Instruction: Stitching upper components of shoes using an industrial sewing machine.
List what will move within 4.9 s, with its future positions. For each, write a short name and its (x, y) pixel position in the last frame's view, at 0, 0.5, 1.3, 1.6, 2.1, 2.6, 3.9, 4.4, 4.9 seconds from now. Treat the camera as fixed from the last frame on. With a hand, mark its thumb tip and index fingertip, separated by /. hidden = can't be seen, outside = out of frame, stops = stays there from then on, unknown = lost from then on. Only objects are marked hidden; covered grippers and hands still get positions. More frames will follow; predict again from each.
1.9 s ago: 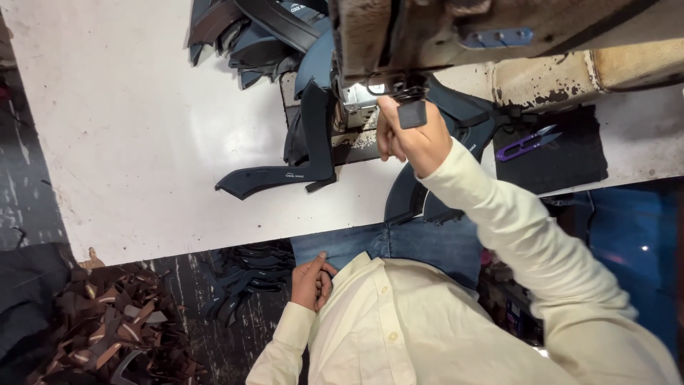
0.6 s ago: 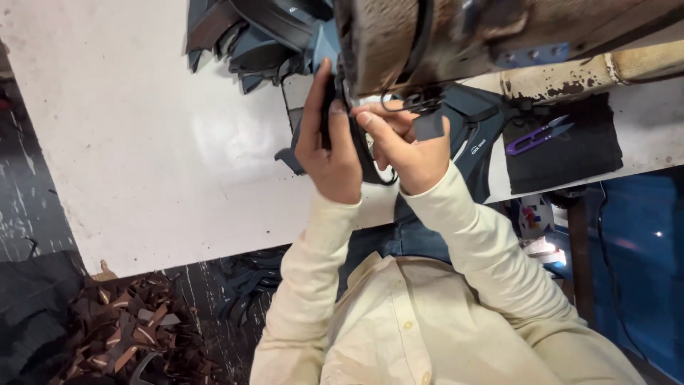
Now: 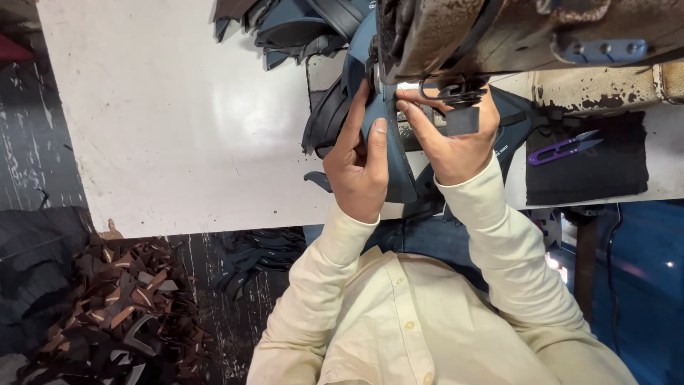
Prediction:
blue curved shoe upper piece: (389, 144) (396, 145) (383, 137) (376, 122) (371, 97) (363, 77) (349, 58) (366, 81) (350, 68)
left hand: (381, 125)/(361, 85) (385, 115)/(364, 74) (373, 111)/(364, 71) (369, 148)/(348, 96) (365, 101)/(357, 50) (366, 65)/(353, 12) (366, 64)/(371, 39) (383, 90)/(385, 60) (363, 82)/(373, 56)
right hand: (406, 103)/(408, 88) (409, 99)/(424, 90) (397, 114)/(394, 98) (395, 112)/(393, 97) (397, 109)/(396, 93) (409, 110)/(414, 108) unknown

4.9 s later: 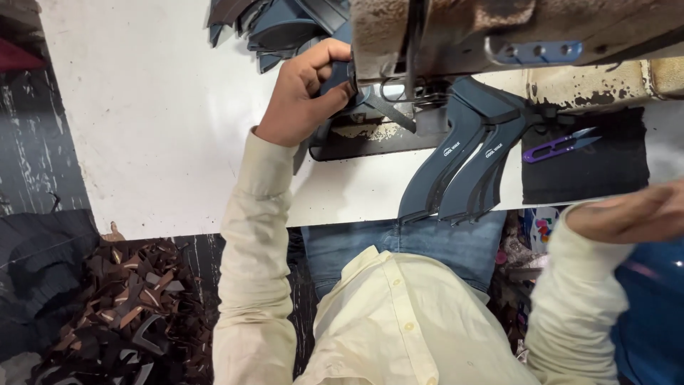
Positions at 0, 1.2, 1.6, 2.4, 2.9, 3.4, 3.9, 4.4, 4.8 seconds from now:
blue curved shoe upper piece: (340, 77) (349, 114) (342, 107) (322, 90) stops
blue curved shoe upper piece: (509, 125) (509, 125) (509, 125) (502, 134) (605, 144) (462, 156) (380, 179) (376, 166) (363, 153)
left hand: (349, 91)/(357, 66) (367, 183)/(332, 143) (351, 152)/(325, 108) (420, 190)/(412, 163) (462, 206)/(462, 168) (385, 206)/(379, 171) (368, 168)/(347, 125) (360, 125)/(345, 88) (363, 184)/(338, 136)
right hand: (633, 182)/(678, 137) (369, 122)/(369, 107) (376, 122)/(373, 108) (483, 120)/(501, 87) (577, 125)/(618, 62) (447, 171)/(471, 136) (385, 149)/(382, 122) (382, 128)/(378, 111) (379, 127)/(376, 112)

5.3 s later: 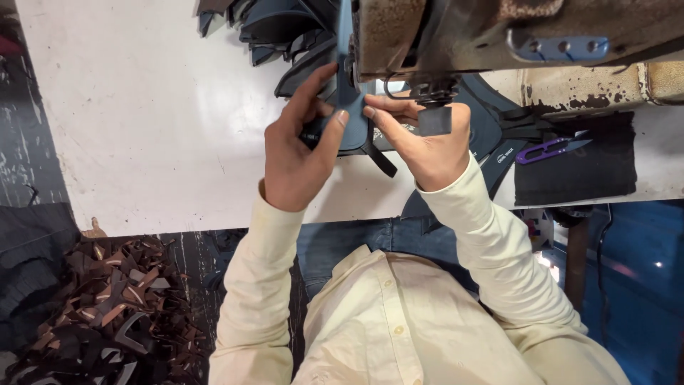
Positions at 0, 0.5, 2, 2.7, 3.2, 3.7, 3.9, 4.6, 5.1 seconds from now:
blue curved shoe upper piece: (353, 112) (343, 69) (332, 68) (345, 104) (342, 105) (344, 104) (342, 90) (337, 78) (337, 78)
blue curved shoe upper piece: hidden hidden (480, 127) (480, 127) (480, 127) (480, 127) (480, 127) (489, 129) (365, 172)
pile of dark shoe upper pieces: (273, 25) (273, 25) (273, 25) (273, 25) (273, 25) (273, 25) (273, 25) outside hidden
left hand: (342, 117)/(332, 67) (341, 66)/(327, 15) (343, 84)/(351, 58) (345, 113)/(338, 84) (355, 149)/(326, 110) (340, 133)/(317, 89) (335, 100)/(324, 55) (268, 50)/outside (353, 168)/(334, 128)
right hand: (372, 113)/(371, 96) (382, 110)/(388, 100) unknown

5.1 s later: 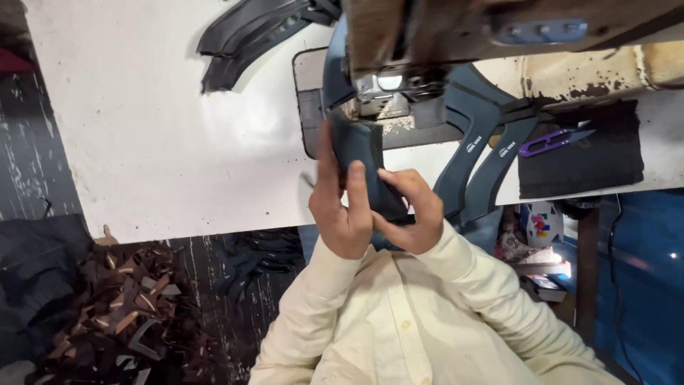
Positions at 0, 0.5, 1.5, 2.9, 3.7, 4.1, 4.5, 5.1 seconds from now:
blue curved shoe upper piece: (369, 171) (366, 161) (344, 110) (340, 97) (340, 92) (341, 83) (336, 85) (349, 111)
left hand: (357, 167)/(337, 128) (352, 129)/(333, 88) (333, 119)/(321, 68) (348, 98)/(345, 73) (344, 82)/(345, 58) (346, 93)/(351, 60) (351, 90)/(349, 78) (339, 110)/(335, 85)
right hand: (383, 203)/(398, 165) (373, 124)/(369, 108) (364, 118)/(362, 100) (457, 98)/(458, 85) unknown

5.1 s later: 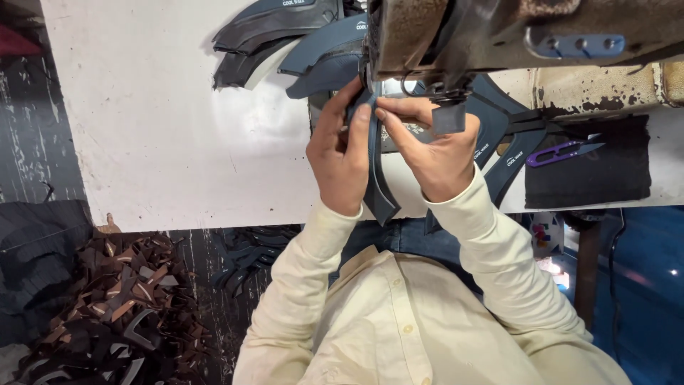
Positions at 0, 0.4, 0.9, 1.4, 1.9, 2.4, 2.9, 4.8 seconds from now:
blue curved shoe upper piece: (371, 107) (365, 107) (364, 110) (356, 96) (327, 67) (327, 67) (327, 67) hidden
blue curved shoe upper piece: (492, 123) (492, 123) (491, 121) (491, 120) (400, 181) (381, 166) (374, 145) (362, 85)
left hand: (360, 106)/(357, 82) (367, 117)/(360, 93) (369, 155)/(338, 111) (357, 114)/(338, 64) (388, 168)/(366, 122) (365, 139)/(351, 99) (374, 177)/(343, 129) (360, 88)/(364, 61)
right hand: (384, 115)/(385, 97) (386, 115)/(385, 99) (427, 113)/(433, 94) (475, 125)/(494, 99) (403, 207)/(426, 168) (386, 124)/(385, 107) (386, 118)/(384, 102) unknown

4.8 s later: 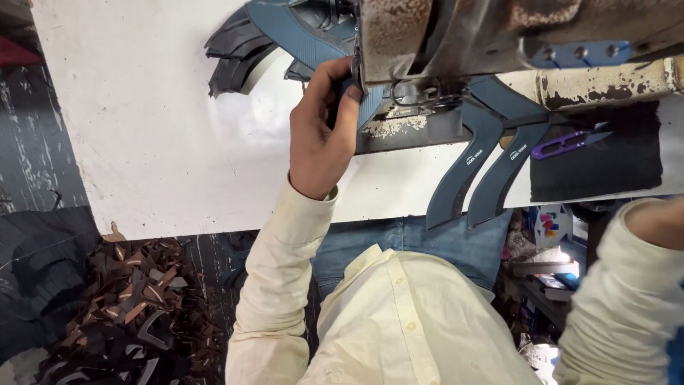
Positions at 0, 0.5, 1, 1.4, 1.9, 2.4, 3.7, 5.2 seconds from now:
blue curved shoe upper piece: (357, 91) (360, 97) (345, 84) (362, 106) (367, 123) (357, 122) (348, 94) (348, 94)
blue curved shoe upper piece: (484, 130) (484, 130) (484, 130) (484, 130) (484, 130) (484, 130) (489, 141) (366, 149)
left hand: (355, 93)/(358, 66) (356, 94)/(362, 69) (355, 92)/(358, 68) (359, 104)/(358, 97) (356, 114)/(351, 91) (376, 189)/(340, 148) (350, 160)/(345, 151) (367, 175)/(333, 124)

